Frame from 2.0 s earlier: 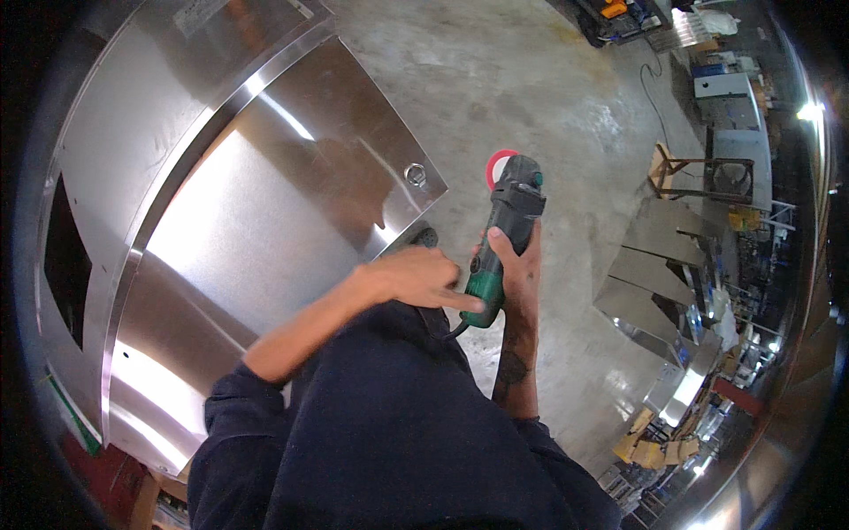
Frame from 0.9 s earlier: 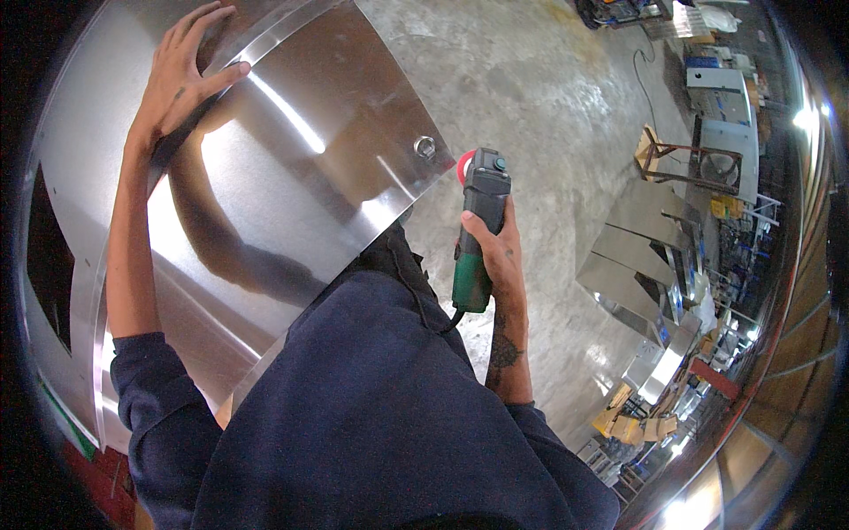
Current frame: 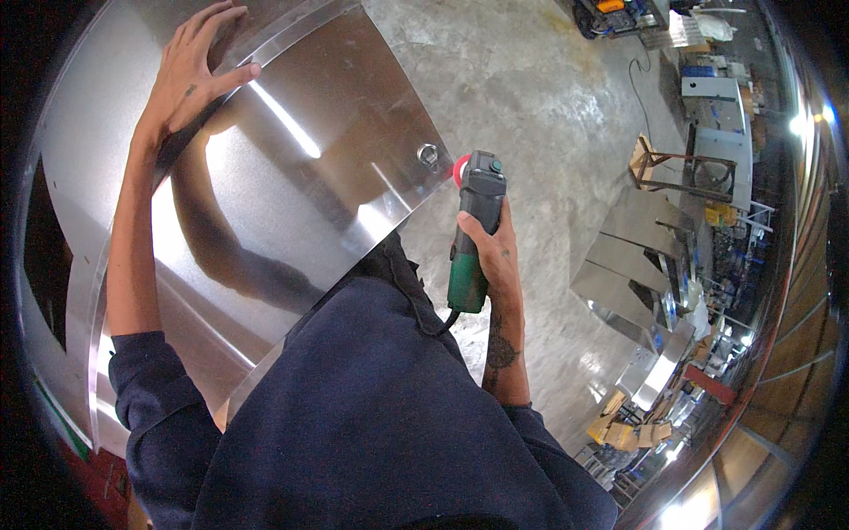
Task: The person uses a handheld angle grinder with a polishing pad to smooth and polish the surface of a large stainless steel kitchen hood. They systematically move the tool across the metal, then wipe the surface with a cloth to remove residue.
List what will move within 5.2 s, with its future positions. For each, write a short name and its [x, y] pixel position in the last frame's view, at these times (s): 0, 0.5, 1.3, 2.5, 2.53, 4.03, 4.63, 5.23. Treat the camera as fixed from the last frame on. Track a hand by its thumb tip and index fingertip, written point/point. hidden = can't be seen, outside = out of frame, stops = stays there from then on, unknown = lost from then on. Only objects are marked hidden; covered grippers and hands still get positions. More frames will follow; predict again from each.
green and black angle grinder with red polishing pad: [476, 227] [473, 221] [473, 216] [472, 231] [471, 231] [464, 209] stops
right hand: [463, 216]/[484, 187] [459, 209]/[478, 183] [457, 203]/[477, 175] [459, 219]/[479, 195] [459, 218]/[478, 195] [446, 195]/[469, 163] stops

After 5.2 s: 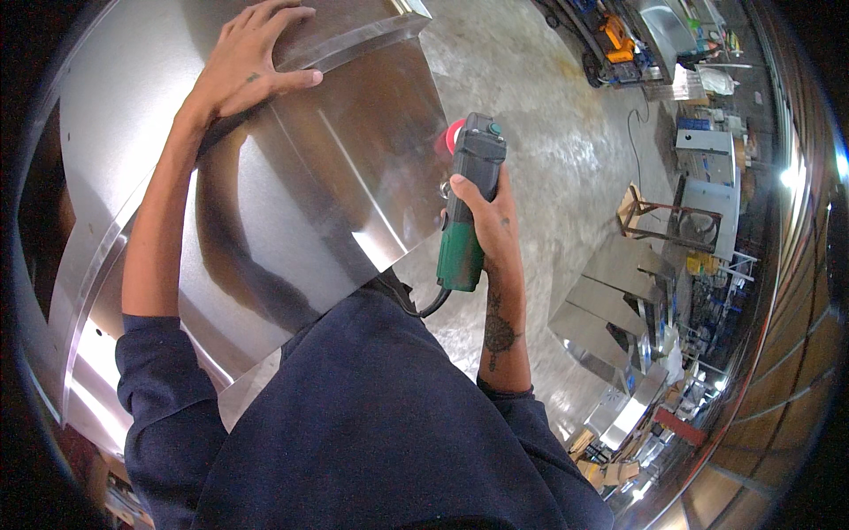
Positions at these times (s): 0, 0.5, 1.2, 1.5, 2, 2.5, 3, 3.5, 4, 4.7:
green and black angle grinder with red polishing pad: [471, 195] [471, 188] [471, 168] [467, 159] [463, 140] [458, 124] [454, 119] [456, 138] [459, 167] [469, 206]
left hand: [305, 75]/[306, 8] [308, 85]/[306, 14] [310, 89]/[306, 17] [306, 89]/[304, 19] [306, 91]/[303, 20] [308, 94]/[302, 22] [306, 97]/[301, 25] [300, 96]/[297, 24] [297, 92]/[296, 20] [301, 83]/[301, 15]
right hand: [458, 178]/[475, 157] [454, 173]/[474, 146] [455, 145]/[471, 125] [450, 138]/[467, 113] [446, 117]/[462, 94] [438, 99]/[455, 77] [433, 93]/[452, 74] [439, 113]/[454, 92] [447, 141]/[462, 122] [458, 188]/[474, 160]

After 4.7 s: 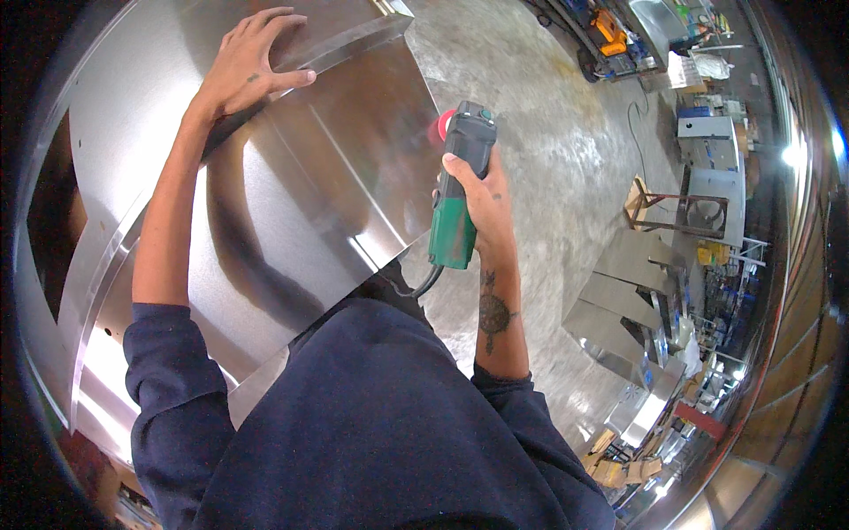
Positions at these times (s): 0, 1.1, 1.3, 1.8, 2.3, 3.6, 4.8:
green and black angle grinder with red polishing pad: [462, 179] [471, 254] [476, 261] [521, 241] [550, 201] [423, 49] [401, 45]
left hand: [302, 75]/[299, 17] [284, 69]/[279, 11] [286, 68]/[281, 14] [313, 121]/[318, 88] [474, 153]/[470, 128] [484, 62]/[441, 63] [441, 31]/[453, 51]
right hand: [449, 160]/[464, 138] [468, 232]/[478, 218] [480, 240]/[484, 234] [530, 221]/[526, 218] [552, 185]/[549, 180] [452, 69]/[414, 27] [424, 54]/[374, 28]

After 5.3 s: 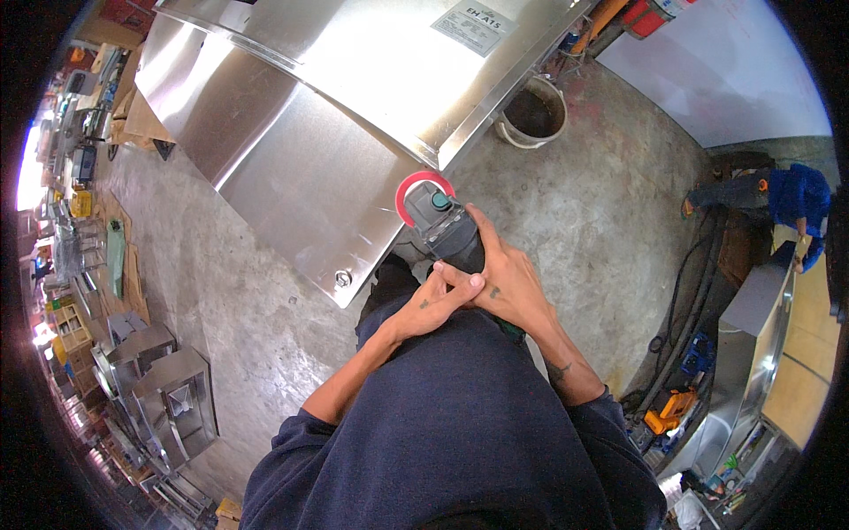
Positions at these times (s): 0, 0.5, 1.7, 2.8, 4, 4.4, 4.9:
left hand: [479, 275]/[485, 290] [482, 281]/[484, 294] [478, 281]/[479, 295] [485, 277]/[493, 279] [482, 281]/[486, 289] [488, 277]/[493, 278] [492, 288]/[483, 308]

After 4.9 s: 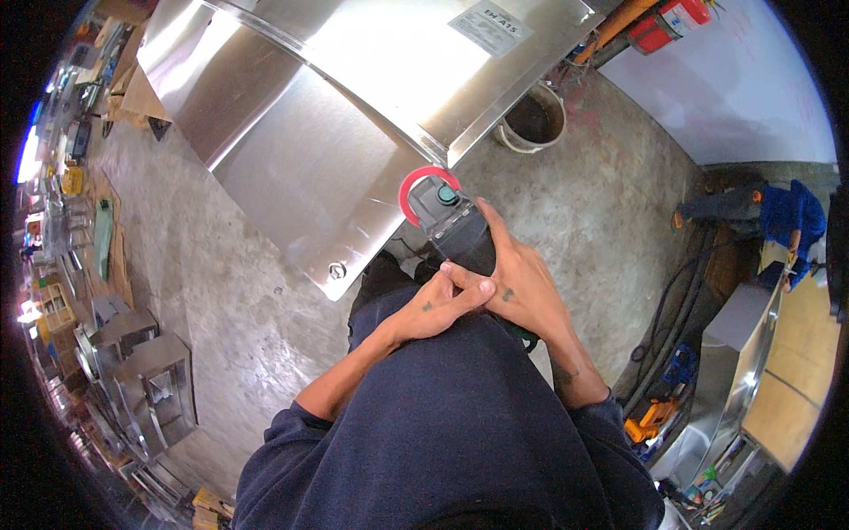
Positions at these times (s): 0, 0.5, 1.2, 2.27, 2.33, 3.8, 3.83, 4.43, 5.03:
green and black angle grinder with red polishing pad: [466, 241] [575, 231] [586, 240] [444, 257] [444, 257] [442, 260] [442, 261] [448, 255] [437, 252]
left hand: [491, 285]/[479, 306] [533, 284]/[521, 232] [546, 302]/[537, 228] [429, 341]/[408, 286] [429, 341]/[408, 286] [427, 345]/[401, 287] [428, 346]/[403, 288] [428, 338]/[404, 282] [426, 336]/[406, 283]
right hand: [450, 269]/[488, 205] [573, 218]/[584, 205] [601, 221]/[599, 215] [436, 271]/[493, 225] [435, 272]/[492, 225] [434, 277]/[491, 226] [435, 278]/[492, 226] [443, 266]/[495, 222] [436, 264]/[487, 217]

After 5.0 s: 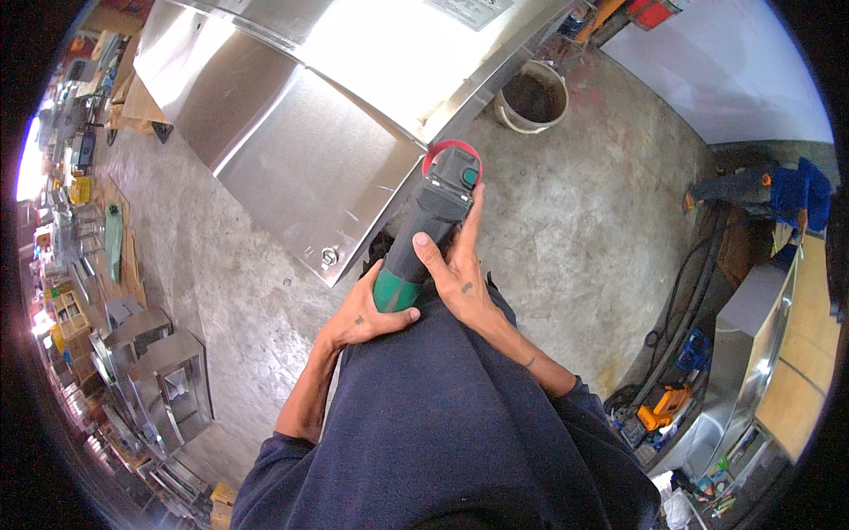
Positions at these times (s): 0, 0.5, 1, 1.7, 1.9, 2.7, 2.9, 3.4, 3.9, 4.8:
green and black angle grinder with red polishing pad: [427, 227] [428, 226] [468, 218] [509, 238] [509, 249] [496, 208] [496, 198] [497, 184] [500, 148] [484, 130]
left hand: [417, 316]/[399, 261] [415, 322]/[388, 260] [439, 310]/[413, 248] [474, 307]/[456, 258] [413, 282]/[409, 263] [308, 253]/[309, 236] [325, 236]/[312, 228] [292, 220]/[290, 196] [288, 222]/[291, 200] [285, 222]/[290, 200]
right hand: [421, 236]/[479, 188] [419, 241]/[479, 187] [459, 240]/[515, 192] [503, 230]/[497, 229] [506, 239]/[503, 238] [477, 214]/[486, 206] [477, 203]/[487, 192] [485, 192]/[487, 170] [483, 153]/[496, 125] [459, 141]/[479, 107]

